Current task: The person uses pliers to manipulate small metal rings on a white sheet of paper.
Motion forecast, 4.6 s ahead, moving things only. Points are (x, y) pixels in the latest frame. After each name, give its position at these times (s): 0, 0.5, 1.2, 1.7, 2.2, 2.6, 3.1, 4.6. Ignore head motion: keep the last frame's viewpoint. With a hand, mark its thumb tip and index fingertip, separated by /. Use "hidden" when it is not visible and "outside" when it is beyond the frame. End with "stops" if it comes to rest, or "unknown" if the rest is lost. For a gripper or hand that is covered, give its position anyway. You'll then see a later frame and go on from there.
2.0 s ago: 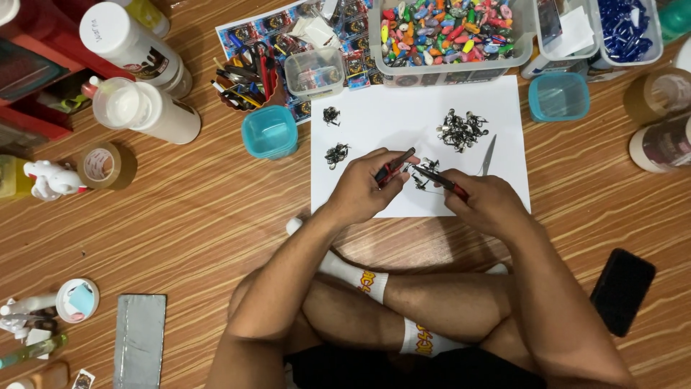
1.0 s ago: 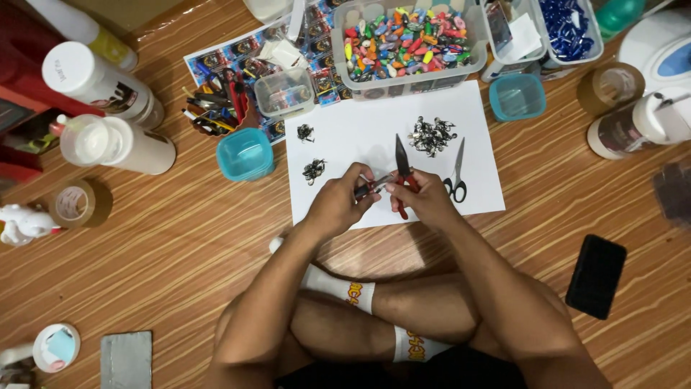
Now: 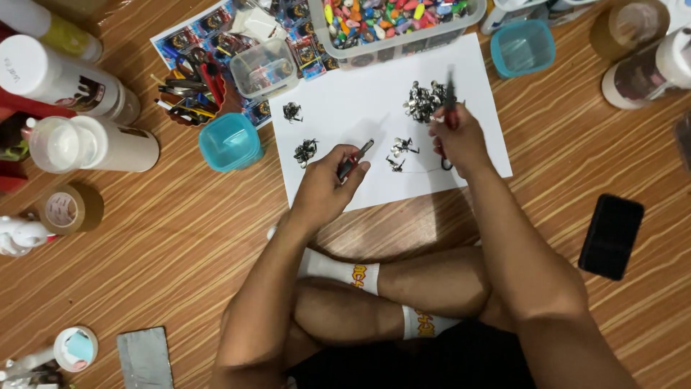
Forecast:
short red-handled pliers: (352, 161) (358, 163) (371, 153) (366, 147) (362, 146) (362, 146) (360, 144) (352, 141)
red-handled long-nose pliers: (449, 111) (395, 155) (419, 125) (416, 124) (413, 124) (411, 125) (424, 117) (429, 119)
left hand: (364, 168)/(361, 159) (367, 172)/(364, 162) (386, 166)/(378, 155) (382, 154)/(378, 145) (379, 151)/(376, 142) (382, 150)/(376, 141) (386, 156)/(374, 138) (379, 149)/(366, 137)
right hand: (433, 123)/(437, 115) (399, 170)/(399, 163) (407, 142)/(405, 143) (399, 143)/(399, 141) (398, 150)/(395, 134) (397, 150)/(394, 133) (403, 140)/(401, 127) (406, 147)/(409, 133)

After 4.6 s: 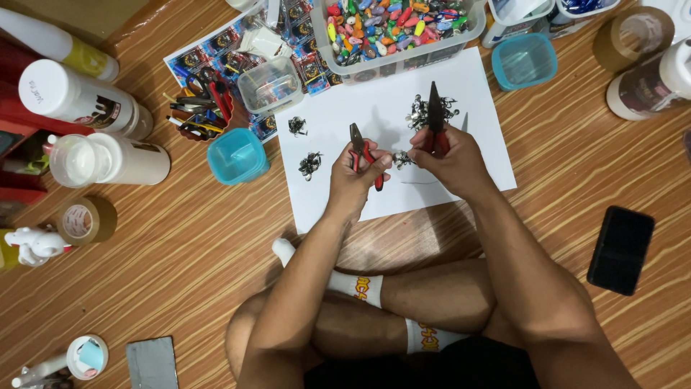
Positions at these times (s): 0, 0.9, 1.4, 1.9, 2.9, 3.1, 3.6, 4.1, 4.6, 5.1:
red-handled long-nose pliers: (436, 129) (423, 142) (433, 144) (447, 141) (440, 138) (439, 140) (432, 145) (440, 137) (448, 134) (440, 142)
small metal clasp with ring: (408, 155) (399, 155) (403, 149) (399, 144) (394, 145) stops
right hand: (414, 156)/(417, 143) (413, 161)/(413, 154) (413, 146)/(414, 145) (411, 147)/(419, 145) (401, 149)/(406, 143) (401, 149)/(406, 143) (399, 155)/(405, 149) (405, 150)/(407, 143) (411, 148)/(414, 140) (404, 152)/(413, 146)

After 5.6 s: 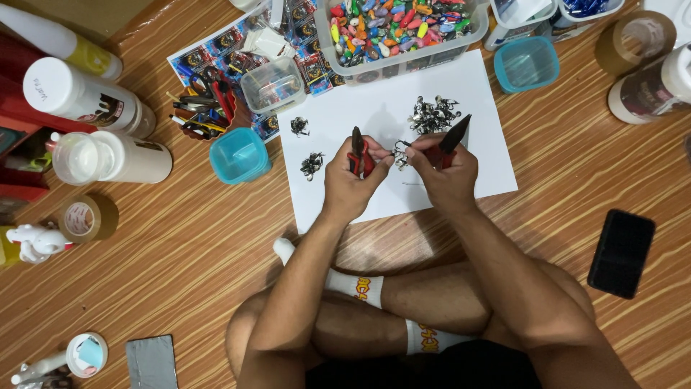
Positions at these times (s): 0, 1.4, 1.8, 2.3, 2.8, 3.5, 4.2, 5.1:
short red-handled pliers: (360, 153) (366, 150) (360, 148) (360, 154) (364, 156) (371, 155) (371, 150) (369, 164)
red-handled long-nose pliers: (446, 147) (437, 157) (434, 155) (430, 160) (434, 150) (428, 140) (426, 152) (433, 163)
left hand: (389, 161)/(378, 148) (391, 157)/(389, 150) (386, 154)/(381, 143) (388, 158)/(381, 147) (389, 158)/(384, 147) (388, 155)/(388, 146) (391, 159)/(391, 157) (369, 173)/(376, 169)
right hand: (411, 151)/(418, 147) (404, 154)/(410, 151) (403, 156)/(408, 153) (403, 159)/(405, 160) (398, 163)/(405, 155) (406, 157)/(406, 150) (402, 155)/(403, 151) (408, 160)/(412, 167)

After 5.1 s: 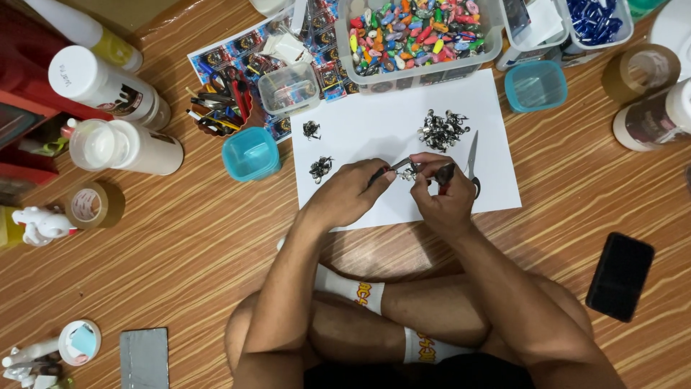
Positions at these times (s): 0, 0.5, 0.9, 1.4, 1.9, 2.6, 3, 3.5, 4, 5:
short red-handled pliers: (383, 173) (382, 173) (384, 170) (353, 157) (359, 163) (361, 161) (359, 159) (356, 161) (357, 161) (348, 162)
red-handled long-nose pliers: (444, 177) (441, 177) (442, 177) (409, 200) (398, 199) (402, 197) (399, 197) (405, 204) (407, 202) (401, 210)
small metal clasp with ring: (410, 162) (409, 163) (408, 162) (379, 153) (383, 158) (388, 152) (387, 151) (384, 153) (384, 154) (375, 156)
left hand: (383, 181)/(389, 179) (388, 178)/(385, 179) (392, 176)/(382, 179) (362, 159)/(350, 161) (367, 165)/(357, 166) (376, 157)/(362, 165) (375, 156)/(362, 164) (374, 159)/(358, 164) (376, 160)/(358, 166) (364, 158)/(348, 174)
right hand: (420, 172)/(423, 179) (418, 172)/(421, 178) (416, 170)/(419, 176) (405, 209)/(402, 162) (397, 208)/(395, 164) (402, 199)/(400, 161) (399, 203)/(400, 160) (407, 210)/(399, 169) (408, 208)/(400, 167) (405, 224)/(398, 173)

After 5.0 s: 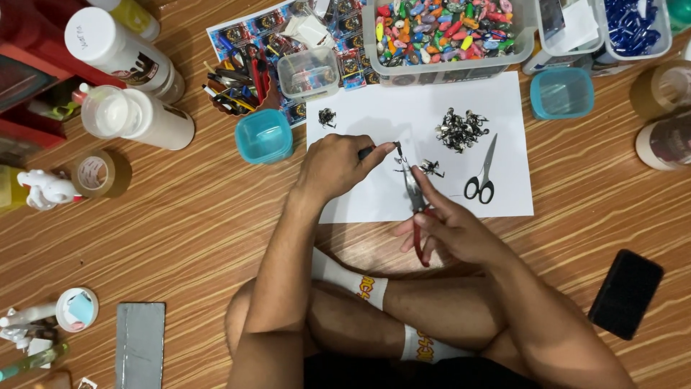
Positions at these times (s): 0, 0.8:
small metal clasp with ring: (398, 148) (386, 163)
left hand: (387, 148)/(367, 164) (375, 157)/(359, 180)
right hand: (421, 220)/(418, 168) (428, 203)/(426, 157)

